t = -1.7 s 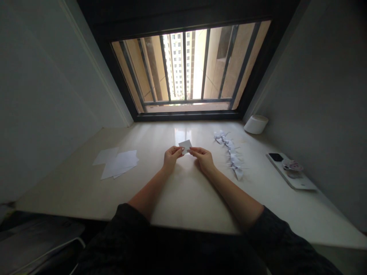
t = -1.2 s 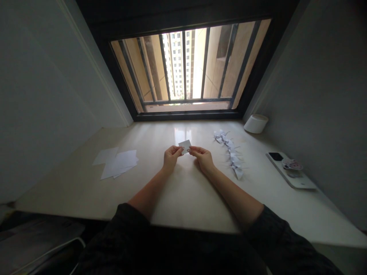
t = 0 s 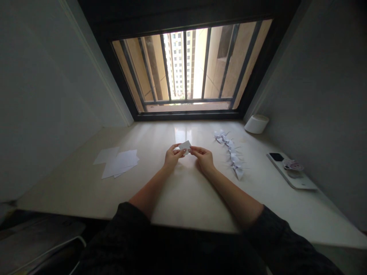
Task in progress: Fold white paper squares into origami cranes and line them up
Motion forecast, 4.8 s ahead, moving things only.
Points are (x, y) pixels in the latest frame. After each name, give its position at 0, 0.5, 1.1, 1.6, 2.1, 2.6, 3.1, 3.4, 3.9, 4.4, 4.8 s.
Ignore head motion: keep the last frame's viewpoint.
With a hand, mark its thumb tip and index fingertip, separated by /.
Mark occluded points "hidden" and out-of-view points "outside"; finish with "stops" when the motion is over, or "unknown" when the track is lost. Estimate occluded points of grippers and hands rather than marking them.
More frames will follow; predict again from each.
right hand: (191, 151)/(191, 147) (188, 153)/(191, 148) (190, 152)/(189, 148) (189, 155)/(187, 148) (186, 157)/(184, 150) (184, 159)/(185, 149) (185, 157)/(187, 145) (188, 154)/(189, 145) (189, 151)/(187, 148) (192, 149)/(190, 151) (190, 150)/(190, 150)

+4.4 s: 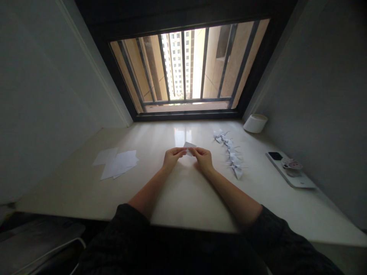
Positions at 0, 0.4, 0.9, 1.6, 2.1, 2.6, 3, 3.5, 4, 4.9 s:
left hand: (186, 152)/(186, 149) (184, 150)/(183, 146) (183, 149)/(182, 145) (184, 149)/(183, 146) (182, 147)/(180, 141) (185, 151)/(184, 145) (186, 151)/(181, 142) (187, 151)/(187, 152) (187, 152)/(189, 153) (187, 151)/(189, 154)
right hand: (191, 149)/(189, 151) (189, 150)/(189, 150) (189, 151)/(189, 151) (189, 149)/(190, 149) (191, 149)/(192, 149) (190, 150)/(192, 149) (192, 149)/(198, 150) (191, 150)/(197, 152) (193, 148)/(199, 149) (192, 148)/(195, 146)

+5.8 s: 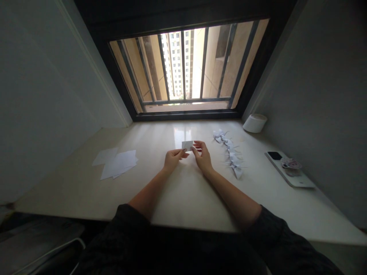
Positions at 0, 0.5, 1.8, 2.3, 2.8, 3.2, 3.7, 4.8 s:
left hand: (186, 150)/(188, 151) (186, 151)/(184, 144) (183, 149)/(183, 146) (183, 148)/(182, 145) (183, 149)/(182, 146) (185, 150)/(175, 138) (185, 151)/(185, 151) (184, 149)/(187, 151)
right hand: (193, 148)/(195, 143) (188, 152)/(189, 147) (190, 150)/(189, 149) (190, 149)/(189, 148) (190, 150)/(191, 149) (191, 149)/(196, 149) (190, 151)/(198, 153) (191, 150)/(197, 148)

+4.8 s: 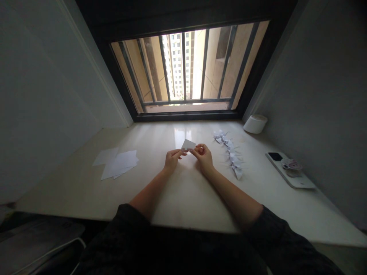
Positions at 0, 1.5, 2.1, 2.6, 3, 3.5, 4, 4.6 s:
left hand: (184, 149)/(188, 151) (185, 150)/(184, 149) (186, 149)/(186, 143) (185, 150)/(185, 149) (184, 149)/(184, 149) (183, 148)/(183, 148) (182, 147)/(182, 148) (186, 151)/(178, 145)
right hand: (191, 150)/(197, 148) (191, 151)/(189, 148) (189, 152)/(188, 149) (190, 151)/(189, 148) stops

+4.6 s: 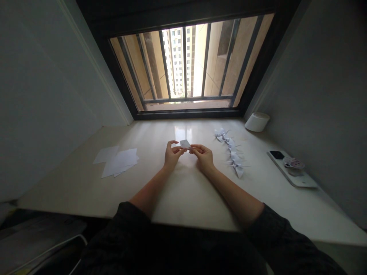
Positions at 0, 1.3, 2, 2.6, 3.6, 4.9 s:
left hand: (186, 149)/(178, 143) (185, 147)/(185, 147) (183, 145)/(185, 149) (182, 145)/(186, 148) (179, 144)/(182, 149) (187, 148)/(187, 144)

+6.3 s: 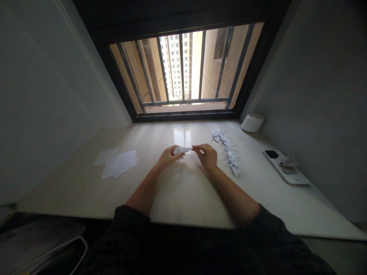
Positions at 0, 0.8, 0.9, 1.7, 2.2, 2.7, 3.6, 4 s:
left hand: (185, 154)/(183, 152) (184, 155)/(183, 145) (184, 154)/(183, 143) (181, 150)/(182, 145) (183, 152)/(183, 146) (182, 151)/(183, 145) (184, 152)/(185, 145) (185, 154)/(186, 145)
right hand: (193, 149)/(192, 146) (189, 153)/(187, 149) stops

